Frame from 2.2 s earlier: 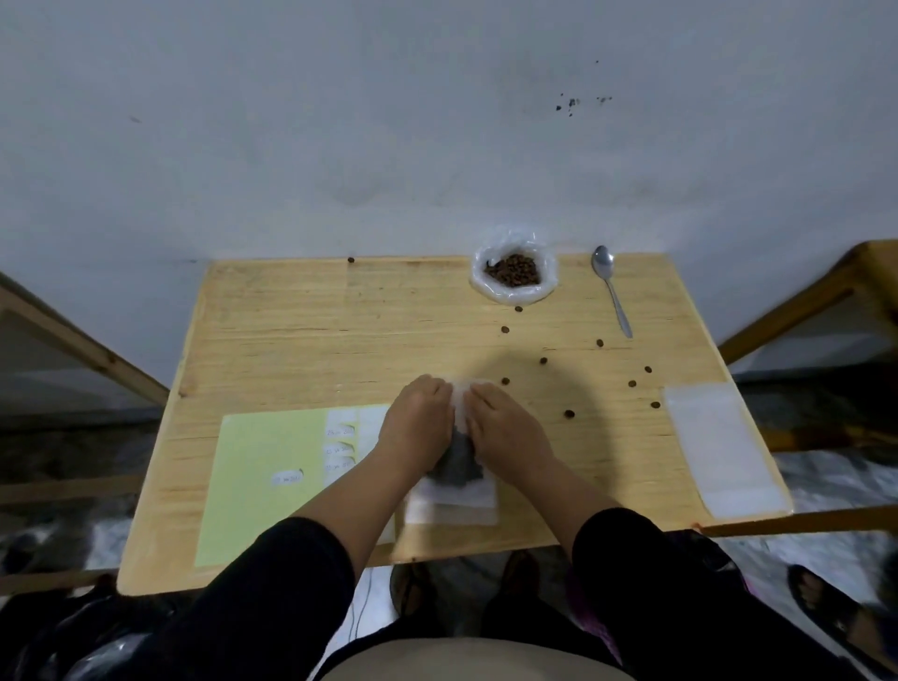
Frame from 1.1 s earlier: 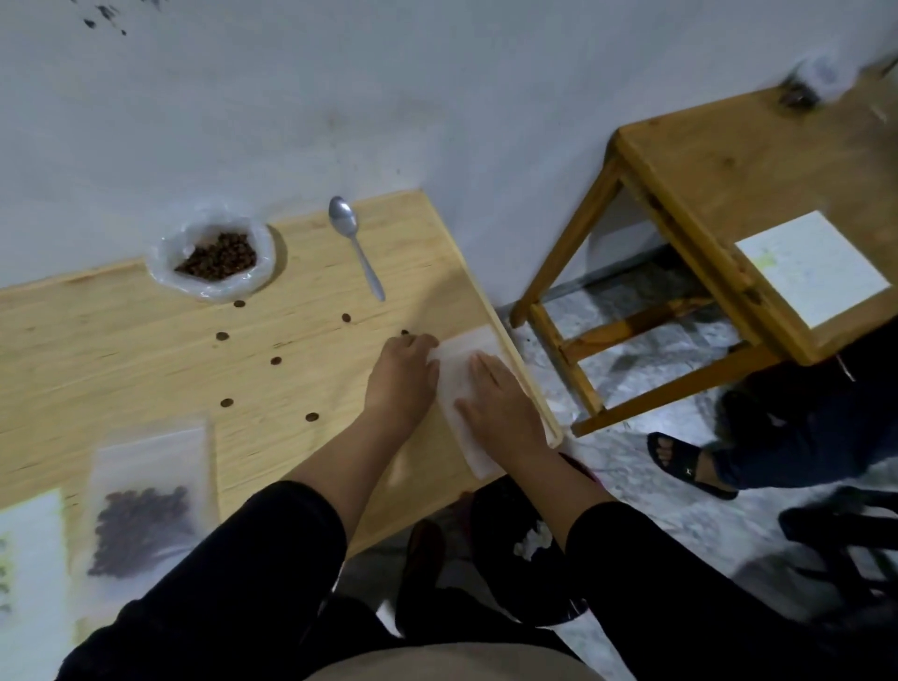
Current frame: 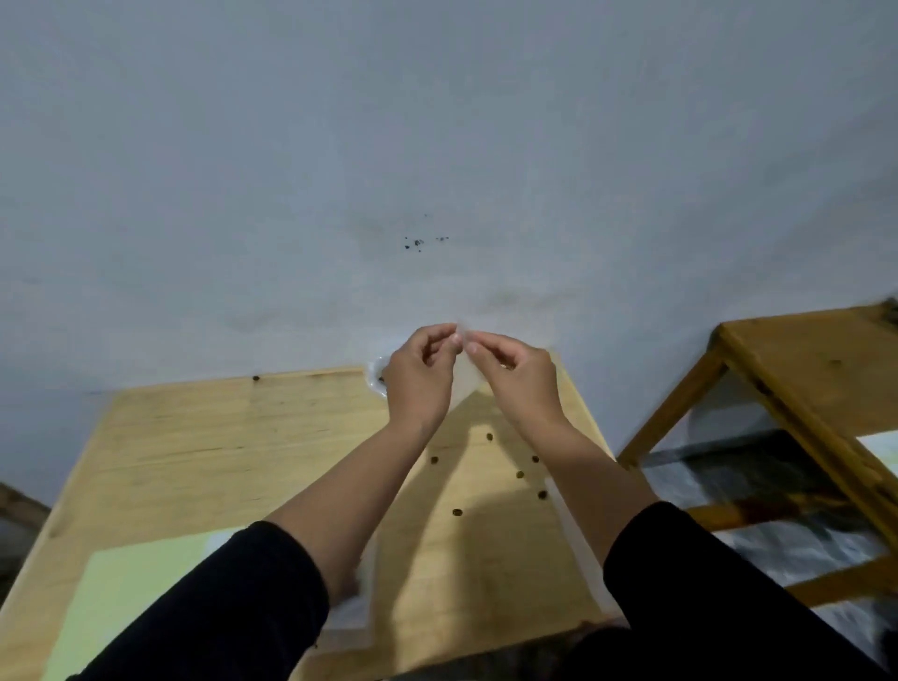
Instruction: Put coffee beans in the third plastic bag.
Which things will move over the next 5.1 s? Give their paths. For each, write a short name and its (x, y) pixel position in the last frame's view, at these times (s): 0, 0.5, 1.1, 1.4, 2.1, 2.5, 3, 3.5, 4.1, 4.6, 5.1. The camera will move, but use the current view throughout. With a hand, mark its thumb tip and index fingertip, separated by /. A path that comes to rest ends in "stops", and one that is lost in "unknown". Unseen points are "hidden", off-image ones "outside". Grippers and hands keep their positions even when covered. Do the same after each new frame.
translucent zip plastic bag: (466, 376) (380, 373) (396, 380) (392, 367) (390, 388) (386, 402) (372, 403) (358, 396) (354, 403) (366, 403) (381, 395)
metal spoon: (497, 376) (497, 376) (497, 376) (497, 376) (497, 376) (497, 376) (491, 378) (496, 368) (445, 370) (435, 375) (431, 343)
left hand: (456, 335)/(456, 329) (357, 357)/(358, 350) (374, 354)/(377, 353) (356, 351)/(362, 348) (409, 402)/(384, 334) (413, 406)/(378, 354) (409, 396)/(358, 360) (395, 390)/(342, 356) (380, 395)/(333, 357) (381, 395)/(341, 355) (400, 390)/(361, 348)
right hand: (469, 344)/(463, 335) (359, 368)/(367, 345) (383, 358)/(381, 355) (412, 356)/(394, 352) (412, 368)/(396, 364) (478, 375)/(471, 370) (506, 398)/(499, 396) (493, 375)/(499, 387) (463, 353)/(449, 362) (448, 370)/(436, 370) (450, 325)/(434, 333)

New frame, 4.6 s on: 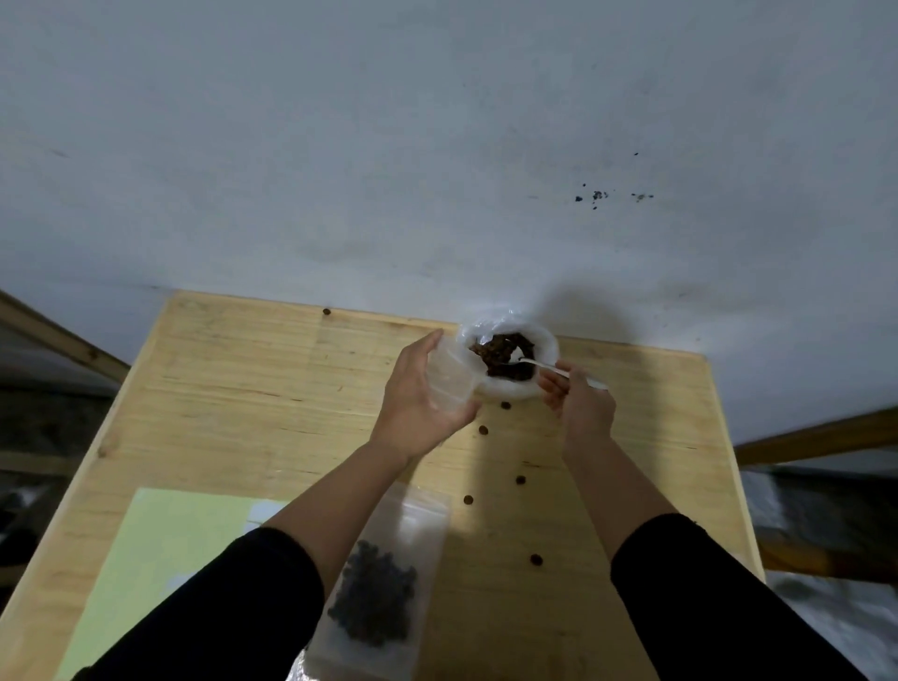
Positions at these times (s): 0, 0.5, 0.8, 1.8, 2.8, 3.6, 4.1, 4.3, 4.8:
translucent zip plastic bag: (452, 376) (476, 375) (473, 372) (474, 366) (461, 362) (483, 373) (512, 374) (514, 383) (541, 395)
metal spoon: (547, 368) (567, 347) (581, 361) (576, 347) (542, 358) (553, 363) (599, 397) (627, 412) (631, 405)
left hand: (481, 399)/(439, 328) (506, 398)/(466, 324) (501, 397)/(458, 327) (498, 393)/(460, 323) (486, 385)/(448, 319) (513, 387)/(468, 313) (541, 393)/(486, 318) (539, 400)/(485, 329) (568, 414)/(510, 341)
right hand: (569, 372)/(553, 367) (608, 336)/(580, 343) (625, 346)/(591, 366) (618, 342)/(593, 346) (568, 359)/(554, 362) (592, 351)/(573, 352) (608, 442)/(611, 431) (623, 442)/(631, 435) (626, 415)/(632, 420)

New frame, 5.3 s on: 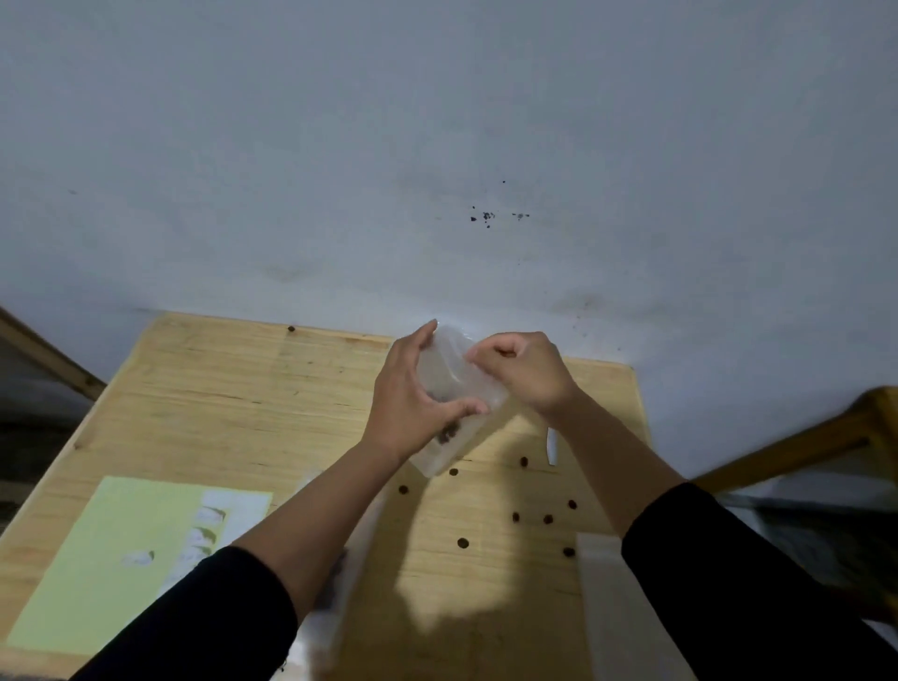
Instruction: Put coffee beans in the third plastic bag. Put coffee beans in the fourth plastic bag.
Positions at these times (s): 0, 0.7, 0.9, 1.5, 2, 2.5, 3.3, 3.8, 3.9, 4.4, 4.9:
translucent zip plastic bag: (456, 396) (264, 458) (222, 478) (202, 489) (227, 538) (285, 576) (308, 571) stops
left hand: (491, 404)/(434, 320) (269, 369)/(265, 357) (247, 380)/(239, 377) (255, 390)/(251, 385) (275, 438)/(274, 434) (296, 526)/(305, 488) (367, 506)/(377, 489) (556, 562)/(560, 526) (575, 556)/(578, 524) (594, 549)/(591, 536) (586, 541)/(602, 548)
right hand: (473, 351)/(467, 358) (345, 369)/(347, 366) (315, 388)/(317, 382) (269, 397)/(276, 392) (294, 467)/(295, 459) (332, 518)/(341, 501) (402, 530)/(423, 492) (609, 612)/(629, 576) (611, 617)/(638, 580) (614, 619)/(642, 577) (621, 621)/(641, 577)

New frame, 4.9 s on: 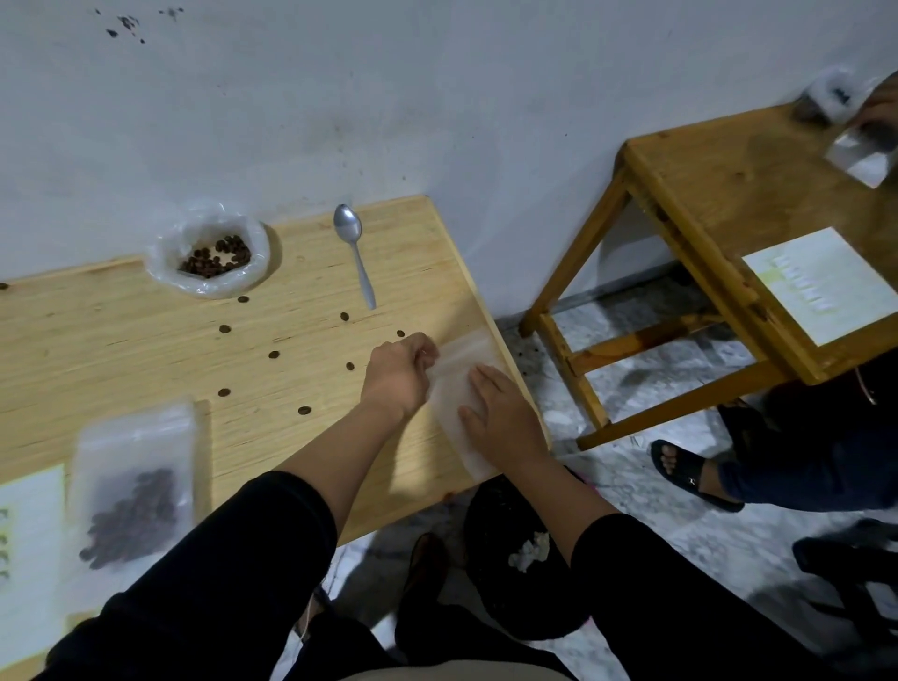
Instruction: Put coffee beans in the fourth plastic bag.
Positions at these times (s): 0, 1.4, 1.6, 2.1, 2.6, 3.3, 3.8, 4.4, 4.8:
translucent zip plastic bag: (474, 396) (407, 360) (290, 291) outside outside outside outside outside (4, 188)
left hand: (416, 356)/(434, 356) (393, 266)/(381, 247) (342, 207)/(300, 188) (134, 217)/(119, 192) (65, 244)/(65, 226) (47, 231)/(59, 212) (187, 312)/(57, 174) (169, 283)/(68, 212) (180, 281)/(74, 233)
right hand: (464, 403)/(473, 364) (454, 292)/(449, 251) (375, 249)/(373, 192) (147, 246)/(135, 216) (93, 258)/(78, 258) (163, 222)/(136, 222) (153, 232)/(112, 216) (304, 247)/(291, 243) (358, 272)/(357, 271)

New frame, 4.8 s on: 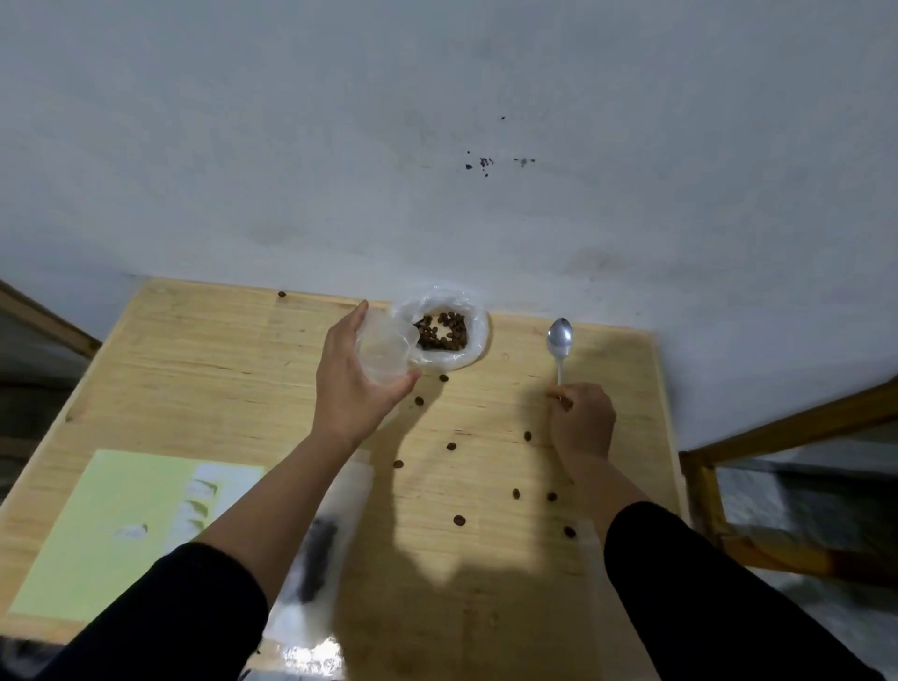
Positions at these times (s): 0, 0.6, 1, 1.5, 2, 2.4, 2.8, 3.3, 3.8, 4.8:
translucent zip plastic bag: (384, 347) (369, 347) (357, 341) (361, 346) (369, 343) (373, 342) (363, 340) (358, 340) (362, 338) (359, 331)
metal spoon: (560, 361) (540, 344) (470, 334) (479, 332) (457, 336) (461, 298) (470, 328) (470, 327) (479, 319) (454, 335)
left hand: (417, 368)/(361, 302) (405, 365)/(350, 304) (390, 361)/(339, 298) (395, 363)/(351, 301) (397, 362)/(359, 303) (405, 358)/(364, 300) (395, 356)/(350, 297) (388, 355)/(348, 296) (394, 354)/(351, 296) (389, 348)/(344, 290)
right hand: (557, 396)/(553, 391) (522, 357)/(520, 364) (479, 321)/(471, 328) (505, 306)/(494, 320) (484, 332)/(465, 331) (499, 276)/(472, 288) (506, 305)/(483, 321) (494, 327)/(475, 335) (520, 312)/(492, 315) (481, 327)/(464, 331)

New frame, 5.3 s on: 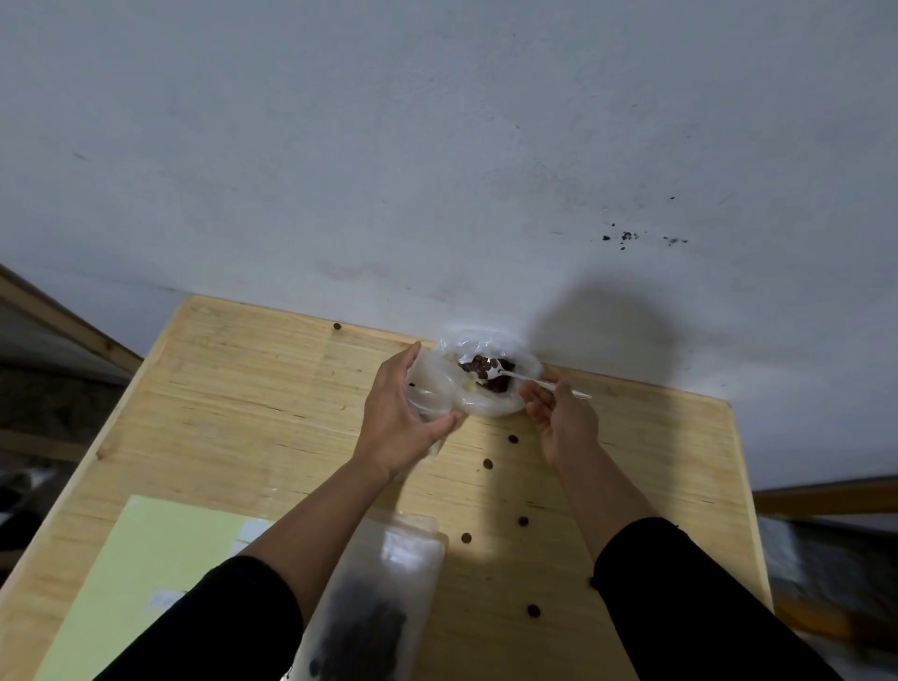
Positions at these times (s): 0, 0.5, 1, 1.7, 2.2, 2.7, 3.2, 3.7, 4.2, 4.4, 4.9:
translucent zip plastic bag: (429, 390) (439, 390) (458, 390) (496, 426) (526, 435) (562, 460) (429, 527) (333, 601) (331, 614) (333, 625) (359, 650)
metal spoon: (528, 379) (558, 372) (527, 378) (629, 443) (631, 437) (636, 429) stops
left hand: (463, 412)/(417, 339) (470, 416)/(422, 342) (489, 418)/(438, 335) (535, 448)/(478, 368) (564, 463)/(506, 382) (613, 502)/(538, 388) (404, 446)/(391, 433) (306, 501)/(300, 510) (328, 528)/(316, 528) (335, 539)/(327, 543) (354, 584)/(357, 541)
right hand: (559, 381)/(538, 380) (610, 366)/(582, 372) (573, 378)/(556, 385) (645, 481)/(646, 470) (642, 472)/(644, 464) (592, 442)/(580, 438) (499, 472)/(495, 443) (393, 524)/(384, 528) (344, 533)/(343, 525) (341, 543)/(343, 543) (391, 588)/(386, 584)

